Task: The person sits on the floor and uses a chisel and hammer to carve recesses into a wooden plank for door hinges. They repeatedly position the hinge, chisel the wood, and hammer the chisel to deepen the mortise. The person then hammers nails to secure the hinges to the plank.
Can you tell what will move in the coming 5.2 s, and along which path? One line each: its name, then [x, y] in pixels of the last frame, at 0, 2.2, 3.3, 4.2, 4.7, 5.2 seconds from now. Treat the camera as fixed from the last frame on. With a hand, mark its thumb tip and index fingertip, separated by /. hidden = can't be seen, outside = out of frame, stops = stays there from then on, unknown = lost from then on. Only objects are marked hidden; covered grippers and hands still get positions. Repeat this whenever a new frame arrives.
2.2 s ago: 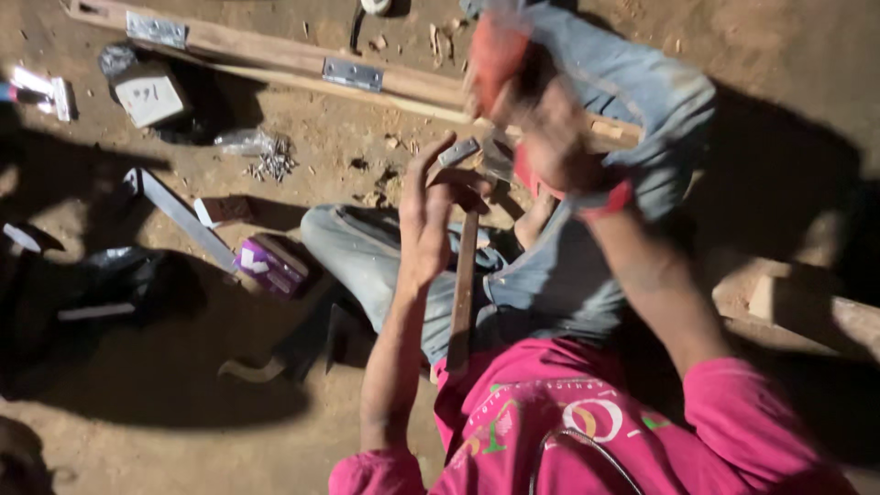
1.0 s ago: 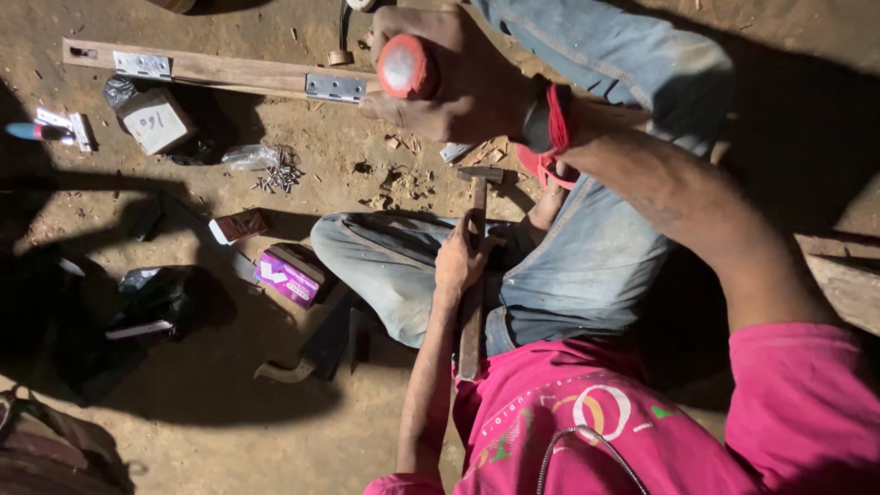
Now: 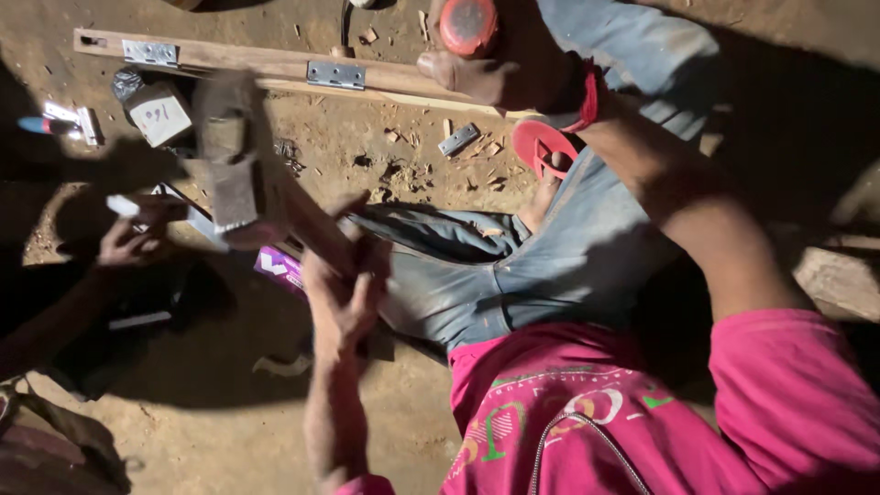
wooden-handled hammer: [282, 199] [384, 183] [438, 246] stops
chisel with orange handle: [467, 28] [650, 29] [416, 229] [480, 240] [513, 202] [517, 197]
left hand: [376, 254]/[338, 223] [399, 223]/[381, 225] [397, 200]/[380, 170] [465, 283]/[464, 249] [517, 243]/[509, 211] [522, 234]/[511, 206]
right hand: [425, 68]/[446, 47] outside [449, 308]/[434, 312] [586, 98]/[572, 97] [545, 135]/[588, 80] [539, 131]/[585, 98]

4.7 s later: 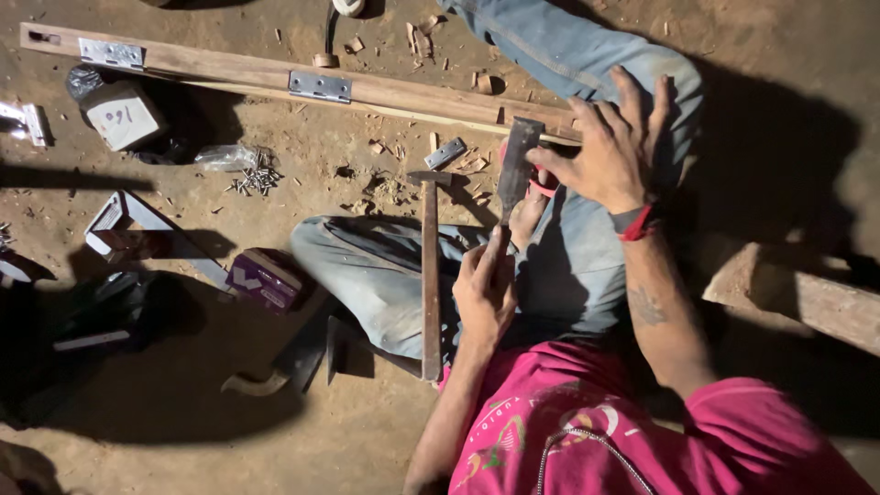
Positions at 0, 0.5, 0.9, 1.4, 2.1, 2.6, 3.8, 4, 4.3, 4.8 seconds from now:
chisel with orange handle: [503, 220] [506, 213] [510, 210] [505, 191] [449, 212] [359, 198] [339, 171] stops
steel butt hinge: [444, 153] [444, 153] [444, 153] [444, 153] [444, 153] [444, 153] [480, 156] [496, 166] [498, 167] [505, 183]
long wooden plank with hinges: [330, 87] [330, 87] [330, 87] [330, 87] [352, 64] [350, 66] [327, 82] stops
left hand: [506, 260]/[499, 228] [510, 251]/[500, 223] [517, 250]/[507, 220] [523, 237]/[507, 202] [487, 269]/[464, 220] [364, 179]/[366, 184] [487, 161]/[472, 153] [506, 190]/[489, 177] [498, 186]/[495, 166] [495, 188]/[490, 162]
right hand: [535, 153]/[577, 101] [530, 150]/[574, 119] [538, 151]/[580, 112] [536, 139]/[574, 92] [565, 90]/[567, 72] [563, 84]/[557, 80] [527, 146]/[528, 130] [511, 165]/[508, 145] [511, 172]/[505, 152] [527, 173]/[527, 139]

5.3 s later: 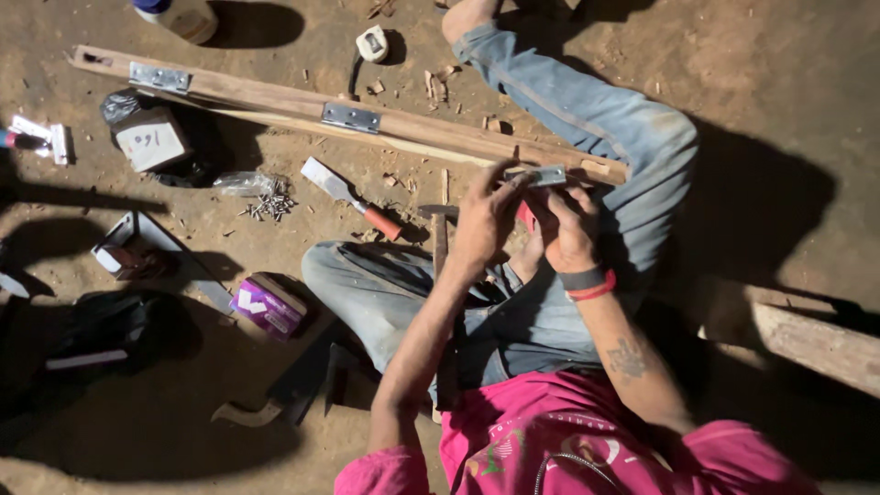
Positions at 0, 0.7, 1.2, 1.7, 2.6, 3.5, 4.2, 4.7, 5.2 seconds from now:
steel butt hinge: [542, 177] [537, 163] stops
left hand: [517, 198]/[527, 172] [508, 192]/[525, 168] [433, 185]/[422, 164] [394, 227]/[375, 201] [236, 210]/[245, 210] [536, 178]/[533, 167] [522, 194]/[522, 161] [523, 191]/[523, 159] [519, 199]/[521, 159]
right hand: [550, 194]/[549, 177] [545, 207]/[550, 195] [545, 170]/[546, 160] [557, 177]/[544, 156] [555, 172]/[551, 161] [560, 177]/[547, 162] [557, 150]/[562, 141] [553, 154]/[551, 145] [549, 156]/[547, 145]

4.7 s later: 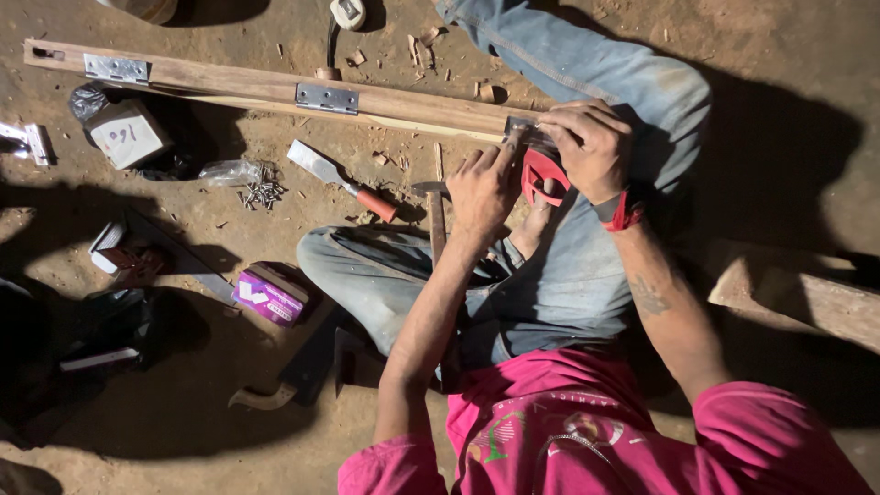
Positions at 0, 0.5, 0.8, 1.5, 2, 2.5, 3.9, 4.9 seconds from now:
wooden-handled hammer: [439, 247] [439, 247] [443, 269] [478, 233] [509, 212] [492, 204] [472, 218] [489, 203]
left hand: [520, 163]/[518, 129] [516, 172]/[515, 129] [460, 238]/[430, 196] [475, 277]/[459, 225] [494, 242]/[488, 197] [482, 239]/[478, 196] [458, 260]/[454, 254] [471, 244]/[450, 236]
right hand: [549, 123]/[547, 114] [545, 126]/[542, 115] [546, 128]/[544, 115] [544, 127]/[546, 81] [545, 119]/[548, 69] [558, 130]/[547, 86] [552, 144]/[553, 142] [551, 140]/[555, 138]

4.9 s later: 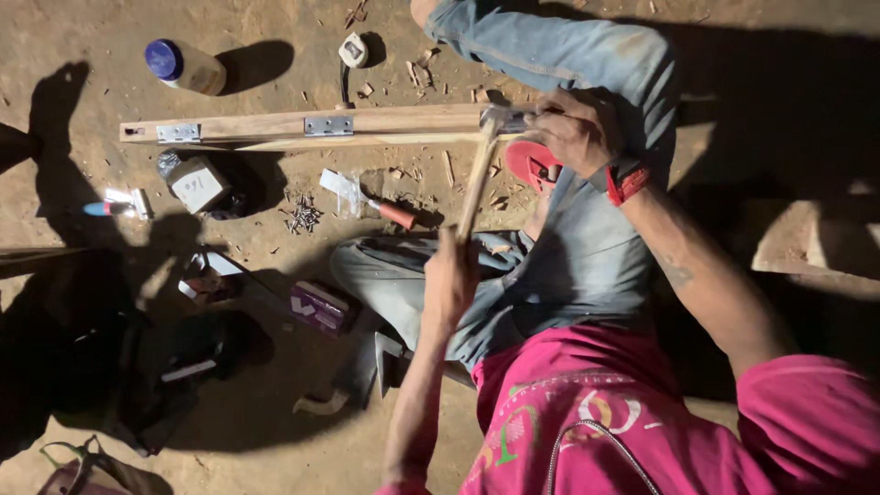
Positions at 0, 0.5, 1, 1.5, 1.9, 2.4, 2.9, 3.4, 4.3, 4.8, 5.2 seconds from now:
wooden-handled hammer: [473, 190] [474, 191] [466, 180] [445, 186] [457, 272] [462, 271] [462, 271] [462, 271] [462, 271] [470, 263] [449, 249]
left hand: [473, 235]/[454, 230] [469, 231]/[454, 224] [467, 227]/[452, 233] [456, 229]/[440, 228] [475, 267]/[477, 271] [320, 222]/[303, 203] [302, 219]/[298, 216] [461, 234]/[460, 222] [482, 222]/[466, 196] [487, 269]/[458, 239] [469, 290]/[439, 251]
right hand: [535, 127]/[537, 123] [533, 132]/[536, 130] [529, 128]/[536, 119] [533, 127]/[538, 117] [521, 137]/[513, 114] [536, 130]/[526, 115] [649, 90]/[667, 60] [483, 190]/[463, 205] [511, 172]/[510, 166] [506, 117]/[509, 112] [506, 116]/[504, 111]

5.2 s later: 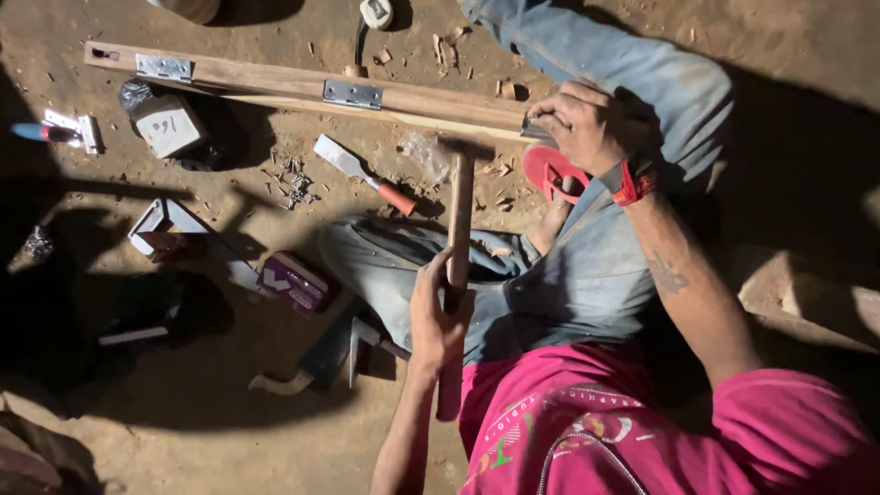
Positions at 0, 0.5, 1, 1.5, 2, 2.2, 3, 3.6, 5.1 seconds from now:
wooden-handled hammer: [458, 247] [497, 193] [286, 424] [294, 454] [235, 435] [472, 193] [450, 257] [483, 184] [494, 198]
left hand: [468, 292]/[444, 247] [480, 271]/[464, 232] [431, 303]/[418, 297] [406, 341]/[380, 323] [383, 304]/[355, 279] [463, 241]/[446, 234] [472, 253]/[461, 242] [475, 242]/[461, 243] [497, 262]/[482, 261]
right hand: [539, 118]/[539, 113] [544, 124]/[555, 120] [556, 105]/[554, 75] [569, 88]/[572, 58] [565, 85]/[561, 54] [567, 79]/[563, 50] [584, 75]/[589, 45] [609, 49]/[614, 20] [589, 120]/[575, 113]

